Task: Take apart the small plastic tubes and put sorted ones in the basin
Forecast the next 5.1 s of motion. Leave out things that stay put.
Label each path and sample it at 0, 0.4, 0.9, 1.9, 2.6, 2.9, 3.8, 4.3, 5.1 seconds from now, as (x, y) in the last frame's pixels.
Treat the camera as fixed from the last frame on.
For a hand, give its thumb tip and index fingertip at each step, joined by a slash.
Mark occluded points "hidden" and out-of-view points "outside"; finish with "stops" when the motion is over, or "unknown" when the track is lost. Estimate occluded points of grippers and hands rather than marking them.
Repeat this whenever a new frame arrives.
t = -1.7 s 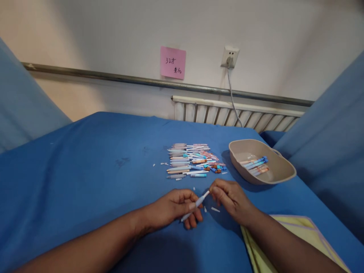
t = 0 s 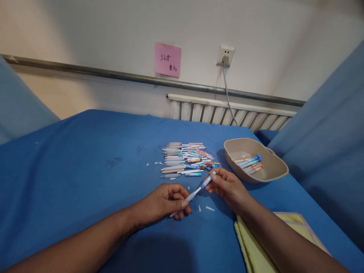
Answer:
grey pen front section with refill: (185, 202) (185, 193) (187, 197) (187, 204) (181, 203) (181, 202) (181, 197) (184, 201) (187, 195)
white and blue pen barrel: (208, 180) (210, 180) (207, 186) (202, 199) (201, 200) (202, 200) (201, 198) (195, 202) (202, 193)
left hand: (192, 204)/(190, 203) (190, 198)/(187, 197) (189, 202)/(189, 203) (194, 206)/(194, 209) (191, 208)/(194, 210) (191, 207)/(193, 206) (191, 202)/(194, 200) (191, 207)/(195, 203) (190, 200)/(192, 194)
right hand: (211, 175)/(210, 177) (207, 183)/(206, 184) (205, 195)/(197, 193) (201, 203)/(198, 202) (200, 205)/(200, 207) (199, 207)/(198, 201) (198, 204)/(197, 199) (197, 204)/(197, 210) (211, 182)/(203, 182)

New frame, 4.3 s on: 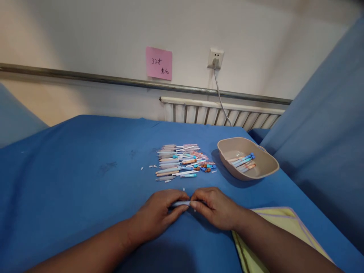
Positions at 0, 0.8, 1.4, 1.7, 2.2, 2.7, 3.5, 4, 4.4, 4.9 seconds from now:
grey pen front section with refill: (179, 203) (182, 197) (175, 186) (168, 177) (171, 180) (172, 189) (175, 195) (177, 196) (178, 198) (175, 186)
white and blue pen barrel: (191, 203) (197, 194) (182, 177) (174, 165) (178, 171) (182, 180) (190, 191) (192, 192) (192, 192) (183, 177)
small white plastic plunger: (205, 208) (205, 208) (205, 208) (205, 208) (205, 208) (203, 205) (199, 189) (200, 189) (200, 188) (197, 183)
left hand: (186, 209)/(190, 205) (184, 202)/(187, 195) (179, 191)/(180, 190) (170, 179)/(173, 180) (178, 184)/(178, 188) (181, 190)/(180, 197) (183, 199)/(181, 206) (184, 200)/(189, 202) (184, 200)/(188, 206) (181, 189)/(184, 193)
right hand: (192, 205)/(192, 211) (205, 182)/(197, 183) (209, 173)/(207, 175) (213, 172)/(209, 169) (208, 179)/(207, 179) (208, 206)/(205, 210) (201, 188)/(204, 191) (203, 188)/(198, 191) (201, 188)/(205, 190) (207, 181)/(203, 179)

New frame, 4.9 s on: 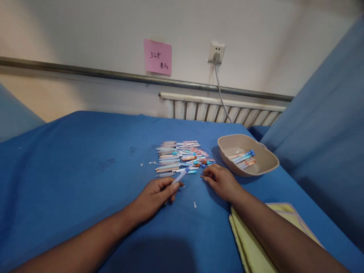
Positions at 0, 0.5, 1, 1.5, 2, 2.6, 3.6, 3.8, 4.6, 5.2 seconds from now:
grey pen front section with refill: (175, 182) (173, 188) (173, 190) (175, 191) (177, 192) (180, 185) (244, 145) (239, 152) hidden hidden
white and blue pen barrel: (183, 174) (185, 181) (186, 183) (189, 185) (190, 186) (189, 178) (252, 140) (246, 149) (246, 149) (245, 159)
orange pen end cap: (202, 177) (205, 171) (203, 175) (200, 181) (198, 183) (201, 169) (261, 135) (255, 146) (255, 150) (254, 157)
left hand: (181, 185)/(184, 189) (182, 190)/(180, 200) (182, 191)/(184, 196) (183, 193)/(185, 198) (184, 193)/(185, 201) (186, 187)/(183, 189) (249, 147)/(244, 147) (244, 151)/(241, 148) (245, 152)/(241, 149) (176, 163)/(175, 167)
right hand: (206, 177)/(203, 175) (207, 173)/(205, 172) (206, 175)/(201, 173) (203, 180)/(197, 178) (200, 182)/(196, 182) (213, 162)/(198, 173) (193, 184)/(190, 184) (194, 185)/(191, 184) (195, 187)/(190, 185) (195, 192)/(190, 191)

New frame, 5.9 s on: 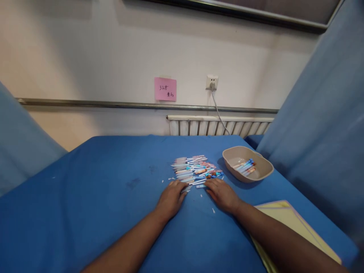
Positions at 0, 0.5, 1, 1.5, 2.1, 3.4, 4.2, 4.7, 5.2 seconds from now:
grey pen front section: hidden (187, 190) (193, 180) (189, 182) (192, 184) (203, 196) (190, 186) (181, 183) (182, 181)
white pen refill: hidden hidden (203, 186) (206, 176) (207, 179) (212, 190) (220, 175) (217, 183) (216, 185)
left hand: (186, 192)/(189, 187) (186, 191)/(187, 190) (195, 178)/(193, 179) (191, 182)/(188, 180) (193, 186)/(192, 183) (206, 199)/(206, 200) (190, 187)/(194, 185) (187, 186)/(185, 189) (187, 186)/(185, 188)
right hand: (208, 191)/(203, 185) (208, 183)/(205, 184) (212, 185)/(206, 185) (212, 182)/(211, 186) (216, 176)/(216, 181) (212, 190)/(206, 183) (224, 170)/(222, 171) (219, 174)/(216, 176) (218, 175)/(216, 178)

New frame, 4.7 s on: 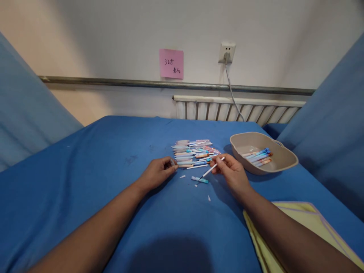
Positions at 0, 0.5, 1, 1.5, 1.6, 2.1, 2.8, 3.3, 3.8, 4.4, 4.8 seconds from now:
grey pen front section: (171, 163) (172, 161) (177, 169) (180, 170) (180, 170) (185, 173) (193, 180) (189, 187) (189, 190) (186, 176) (186, 166)
white pen refill: (212, 168) (210, 171) (209, 170) (209, 175) (209, 173) (213, 165) (202, 175) (197, 180) (197, 182) (191, 166) (190, 159)
left hand: (179, 167)/(177, 171) (179, 167)/(178, 169) (182, 173)/(182, 174) (188, 175)/(183, 179) (189, 173)/(185, 174) (188, 177)/(186, 173) (194, 181)/(196, 184) (196, 179)/(198, 187) (198, 180)/(199, 188) (190, 173)/(192, 175) (187, 168)/(187, 170)
right hand: (216, 158)/(213, 160) (214, 159)/(212, 162) (213, 159)/(211, 163) (211, 162)/(210, 168) (213, 161)/(210, 165) (222, 156)/(218, 160) (205, 170)/(203, 175) (200, 173)/(196, 178) (199, 173)/(195, 177) (209, 165)/(207, 165) (203, 182)/(199, 180)

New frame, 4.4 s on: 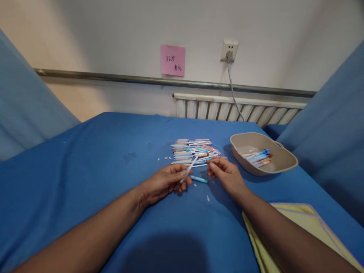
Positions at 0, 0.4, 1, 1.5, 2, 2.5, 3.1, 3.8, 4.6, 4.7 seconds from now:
grey pen front section: (185, 175) (185, 165) (188, 177) (188, 178) (188, 177) (188, 178) (185, 179) (184, 181) stops
white pen refill: (191, 165) (190, 158) (197, 172) (198, 173) (198, 173) (196, 175) (193, 177) (190, 180) hidden hidden
white and teal pen barrel: (199, 179) (197, 179) (212, 163) (215, 163) (215, 164) (210, 171) (209, 172) (205, 177) (201, 181) (201, 180)
left hand: (190, 172)/(191, 175) (186, 167)/(187, 169) (193, 181)/(191, 178) (194, 181)/(191, 179) (193, 182)/(191, 178) (193, 179)/(191, 180) (188, 182)/(188, 181) (188, 184)/(186, 183) (188, 188)/(186, 183) (187, 187)/(186, 183)
right hand: (209, 165)/(206, 165) (202, 182)/(198, 179) (211, 163)/(213, 168) (213, 163)/(212, 164) (213, 164)/(213, 166) (207, 173)/(209, 173) (205, 175)/(207, 175) (202, 180)/(204, 180) (200, 184)/(200, 184) (200, 184)/(200, 184)

